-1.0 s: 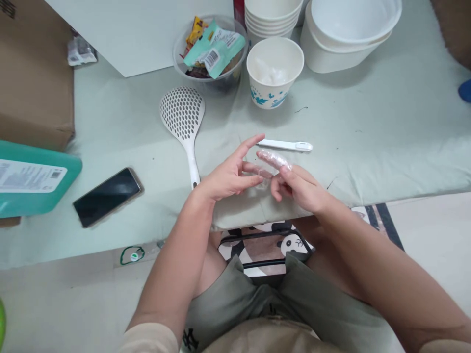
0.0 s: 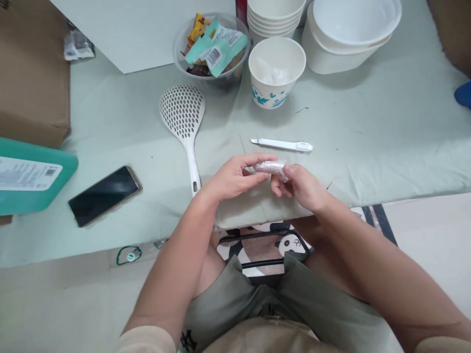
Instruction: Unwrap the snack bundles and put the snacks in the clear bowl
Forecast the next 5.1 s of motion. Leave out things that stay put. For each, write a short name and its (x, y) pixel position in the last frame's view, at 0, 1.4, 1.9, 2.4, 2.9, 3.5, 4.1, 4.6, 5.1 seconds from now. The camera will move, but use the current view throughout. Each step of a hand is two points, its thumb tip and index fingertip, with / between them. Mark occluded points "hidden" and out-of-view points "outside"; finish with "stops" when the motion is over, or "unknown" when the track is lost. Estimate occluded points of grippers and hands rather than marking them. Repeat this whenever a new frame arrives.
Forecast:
rolled wad of clear plastic wrap: (269, 169) (266, 164) (270, 170) (270, 170) (268, 169) (274, 163) (276, 79) stops
left hand: (274, 176)/(279, 161) (273, 170)/(266, 175) (272, 175)/(267, 182) (280, 179)/(269, 186) (269, 180)/(263, 187) (274, 164)/(265, 177) (250, 129)/(247, 139) (187, 117)/(205, 123) unknown
right hand: (278, 163)/(276, 196) (263, 171)/(272, 164) (265, 172)/(272, 172) (270, 176)/(274, 174) (263, 175)/(269, 175) (262, 167)/(267, 169) (291, 91)/(295, 64) (235, 176)/(234, 170) (194, 188)/(191, 162)

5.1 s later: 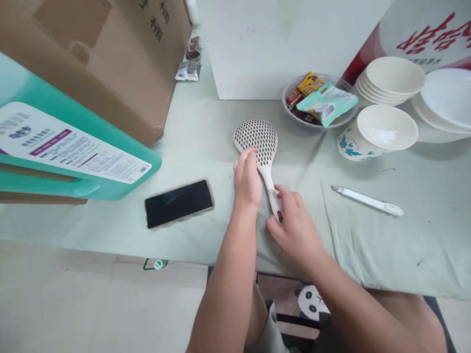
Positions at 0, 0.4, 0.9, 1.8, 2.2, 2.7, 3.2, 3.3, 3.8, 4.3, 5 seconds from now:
white slotted spoon: (261, 155) (240, 154) (205, 106) (194, 60) (194, 73) (195, 75) (195, 77) (196, 87) (222, 131) (262, 139) (258, 136)
dark melon seed packet: (188, 72) (188, 72) (188, 72) (188, 72) (188, 72) (188, 72) (188, 93) (190, 104) (202, 147) (200, 152) (202, 158)
clear plastic wrap sheet: (188, 72) (188, 72) (188, 72) (188, 72) (188, 72) (188, 72) (188, 93) (190, 104) (202, 147) (200, 152) (202, 158)
wrapped brown cocoa snack: (194, 48) (194, 48) (194, 48) (194, 48) (194, 48) hidden hidden hidden (208, 121) stops
right hand: (273, 215)/(271, 188) (247, 208)/(248, 190) (217, 151)/(212, 139) (191, 95)/(192, 91) (200, 107)/(198, 102) unknown

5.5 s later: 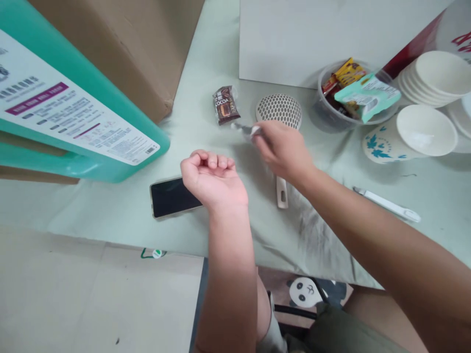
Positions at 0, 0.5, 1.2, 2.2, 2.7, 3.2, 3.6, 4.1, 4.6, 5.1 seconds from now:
dark melon seed packet: (247, 130) (428, 228) (448, 216) (416, 194) (446, 206) (439, 208) (433, 208) (424, 203) (397, 183) (373, 166)
clear plastic wrap sheet: (247, 130) (428, 228) (448, 216) (416, 194) (446, 206) (439, 208) (435, 209) (426, 204) (400, 182) (375, 164)
white utility knife: (387, 205) (387, 205) (387, 205) (406, 196) (376, 208) (378, 209) (375, 207) (378, 212) (375, 213) (367, 216)
left hand: (198, 151)/(202, 162) (343, 164)/(340, 181) (403, 202)/(374, 186) (378, 163)/(367, 166) (402, 187)/(387, 179) (388, 185)/(391, 181) (388, 175)/(390, 181) (377, 167)/(385, 173) (350, 147)/(369, 155) (326, 140)/(351, 133)
right hand: (252, 137)/(249, 141) (415, 207)/(391, 196) (395, 206)/(376, 192) (425, 212)/(410, 216) (386, 227)/(383, 198) (382, 229)/(381, 194) (376, 228)/(376, 193) (373, 236)/(382, 201) (371, 240)/(379, 209) (370, 243)/(362, 213)

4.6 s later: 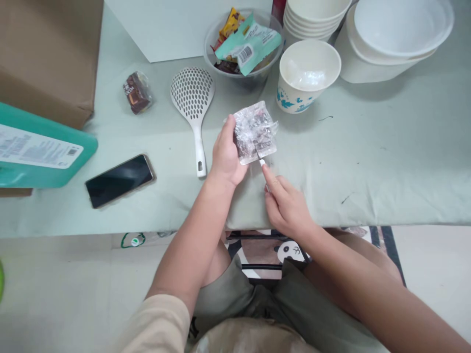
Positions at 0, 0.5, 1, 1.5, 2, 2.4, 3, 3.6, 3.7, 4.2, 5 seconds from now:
dark melon seed packet: (253, 133) (238, 123) (240, 136) (255, 159) (268, 179) (262, 163) (251, 151) (255, 150) (261, 150) (262, 154) (253, 155)
clear plastic wrap sheet: (255, 132) (240, 121) (242, 134) (258, 154) (280, 160) (267, 137) (252, 129) (252, 127) (260, 127) (263, 130) (271, 162)
white utility knife: (263, 167) (258, 171) (306, 157) (310, 161) stops
left hand: (229, 109)/(250, 112) (203, 109)/(230, 95) (235, 146)/(236, 116) (265, 151)/(261, 138) (273, 171)/(271, 154) (258, 148)/(256, 146) (239, 134)/(238, 136) (243, 138)/(247, 135) (251, 142)/(255, 136) (255, 144)/(257, 136) (242, 138)/(240, 133)
right hand: (270, 192)/(260, 162) (270, 195)/(257, 170) (309, 168)/(308, 154) (271, 156)/(270, 153) (303, 142)/(299, 146) (283, 165)/(281, 158) (265, 187)/(257, 190) (265, 180)/(272, 188) (262, 178)/(273, 185) (273, 179)/(279, 187) (280, 168)/(291, 152)

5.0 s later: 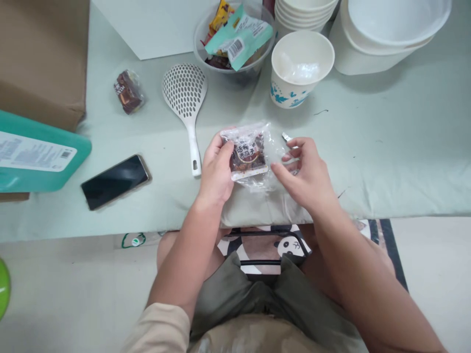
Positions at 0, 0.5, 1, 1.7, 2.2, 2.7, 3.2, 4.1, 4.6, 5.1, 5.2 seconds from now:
dark melon seed packet: (247, 153) (246, 160) (256, 174) (248, 171) (248, 171) (253, 177) (244, 160) (275, 155) (282, 150) (290, 148) (293, 146)
clear plastic wrap sheet: (265, 159) (264, 178) (267, 188) (271, 185) (270, 186) (273, 179) (265, 159) (279, 161) (278, 156) (288, 153) (288, 151)
left hand: (234, 136)/(233, 131) (236, 143)/(236, 136) (256, 149)/(256, 152) (242, 144)/(242, 148) (243, 145)/(243, 148) (256, 149)/(253, 158) (237, 130)/(238, 143) (266, 167)/(262, 166) (236, 146)/(228, 152) (260, 170)/(249, 145) (254, 167)/(244, 145)
right hand: (274, 165)/(285, 148) (276, 165)/(283, 143) (277, 164)/(278, 146) (309, 149)/(310, 137) (298, 150)/(314, 131) (299, 140)/(295, 157) (283, 150)/(293, 137) (266, 161)/(294, 132) (283, 153)/(305, 124) (286, 150)/(307, 120) (290, 148)/(309, 122)

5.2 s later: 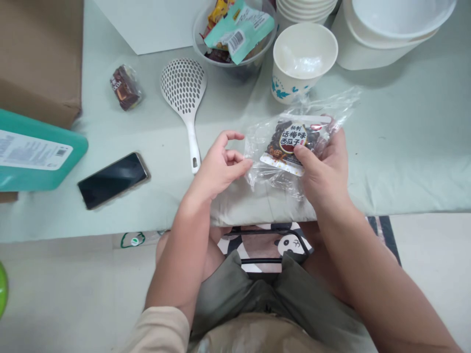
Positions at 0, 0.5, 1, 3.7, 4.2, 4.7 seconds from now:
dark melon seed packet: (296, 142) (297, 147) (272, 166) (269, 158) stops
clear plastic wrap sheet: (291, 147) (286, 152) (271, 173) (268, 157) stops
left hand: (256, 164)/(245, 141) (239, 149)/(230, 141) (226, 136)/(224, 145) (250, 161)/(249, 132) (252, 161)/(248, 131) (255, 160)/(250, 131)
right hand: (293, 144)/(312, 117) (295, 147)/(303, 125) (271, 169)/(277, 140) unknown

